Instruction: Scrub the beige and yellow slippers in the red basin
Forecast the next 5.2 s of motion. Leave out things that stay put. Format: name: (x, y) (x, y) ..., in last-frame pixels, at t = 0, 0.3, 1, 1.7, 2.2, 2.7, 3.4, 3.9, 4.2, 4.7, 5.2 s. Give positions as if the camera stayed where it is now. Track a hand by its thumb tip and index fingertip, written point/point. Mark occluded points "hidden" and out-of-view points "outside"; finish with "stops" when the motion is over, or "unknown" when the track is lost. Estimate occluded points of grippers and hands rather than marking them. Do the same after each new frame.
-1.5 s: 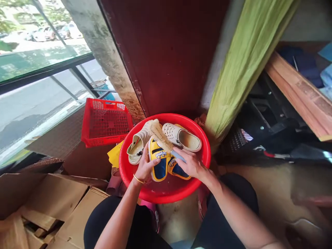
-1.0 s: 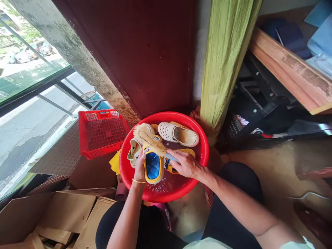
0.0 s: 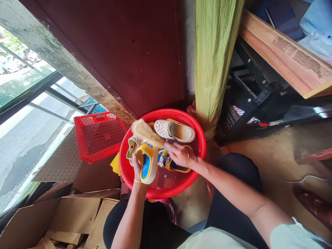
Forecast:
scrub brush with blue handle: (150, 136) (138, 159) (172, 112) (168, 136) (164, 136) (163, 150) (153, 150) (152, 158) (166, 147) (161, 145) (150, 167)
yellow slipper with blue insole: (148, 160) (152, 146) (159, 123) (152, 139) stops
yellow slipper with blue insole: (171, 162) (171, 162) (171, 162) (171, 162) (160, 168) (156, 170) (158, 161) (159, 155) (155, 151) (150, 162) (143, 158)
right hand: (170, 156)/(162, 147) (167, 166)/(158, 158) (183, 133)/(179, 122) (180, 148)/(176, 141) (177, 148)/(173, 140) (179, 157)/(171, 151) (172, 160)/(165, 151) (171, 167)/(165, 158) (180, 159)/(174, 150) (175, 159)/(169, 151) (169, 179)/(162, 170)

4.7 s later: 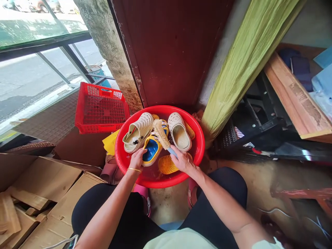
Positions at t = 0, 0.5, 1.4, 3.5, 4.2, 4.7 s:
scrub brush with blue handle: (163, 138) (149, 155) (160, 155) (175, 126) (167, 149) (163, 150)
yellow slipper with blue insole: (151, 149) (146, 144) (138, 135) (159, 126) (168, 118) (168, 118)
right hand: (172, 156)/(170, 146) (164, 171)/(158, 161) (179, 166)/(170, 159) (181, 142)/(179, 135) (181, 159)/(176, 159) (171, 164)/(168, 163)

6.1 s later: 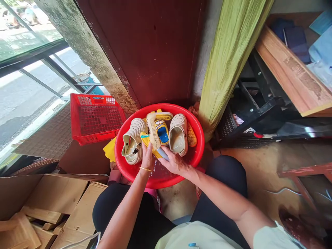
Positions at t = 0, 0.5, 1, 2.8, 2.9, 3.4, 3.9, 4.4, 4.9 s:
scrub brush with blue handle: (155, 135) (159, 129) (159, 129) (190, 118) (191, 117) (188, 124) (187, 131) stops
yellow slipper with teal insole: (151, 146) (156, 150) (150, 149) hidden (156, 128) stops
beige clog: (178, 134) (178, 134) (178, 134) (178, 134) (178, 134) (182, 135) (176, 139) (175, 141) (173, 142)
left hand: (152, 143)/(149, 137) (155, 144)/(152, 140) (143, 143)/(156, 146) unknown
right hand: (161, 157)/(159, 145) (168, 150)/(166, 141) (169, 147)/(166, 138) (196, 134)/(191, 130) (196, 132)/(192, 129) (194, 136)/(191, 133) (191, 145)/(189, 141) (193, 147)/(194, 137) (193, 146)/(193, 135)

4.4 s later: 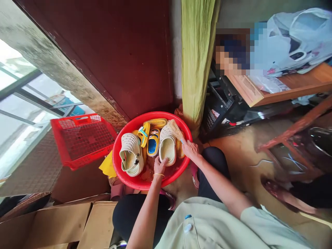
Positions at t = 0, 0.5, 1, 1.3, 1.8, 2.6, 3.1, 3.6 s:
scrub brush with blue handle: (177, 133) (178, 132) (171, 139) (170, 158) (169, 158) (169, 157) (168, 150) hidden
beige clog: (168, 144) (166, 146) (162, 144) (159, 143) (165, 147) stops
right hand: (184, 146)/(183, 137) (184, 145)/(182, 135) (181, 156)/(177, 147) (181, 171)/(175, 167) (172, 153)/(171, 154) (175, 168)/(172, 164) (171, 159)/(169, 156) unknown

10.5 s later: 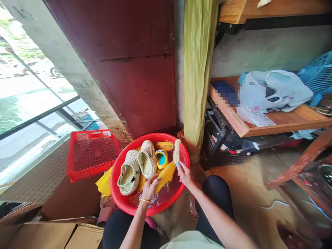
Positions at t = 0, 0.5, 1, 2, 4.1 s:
scrub brush with blue handle: (177, 154) hidden hidden (162, 163) (148, 178)
yellow slipper with ridged sole: (164, 176) (157, 174) (149, 171) (152, 174) hidden

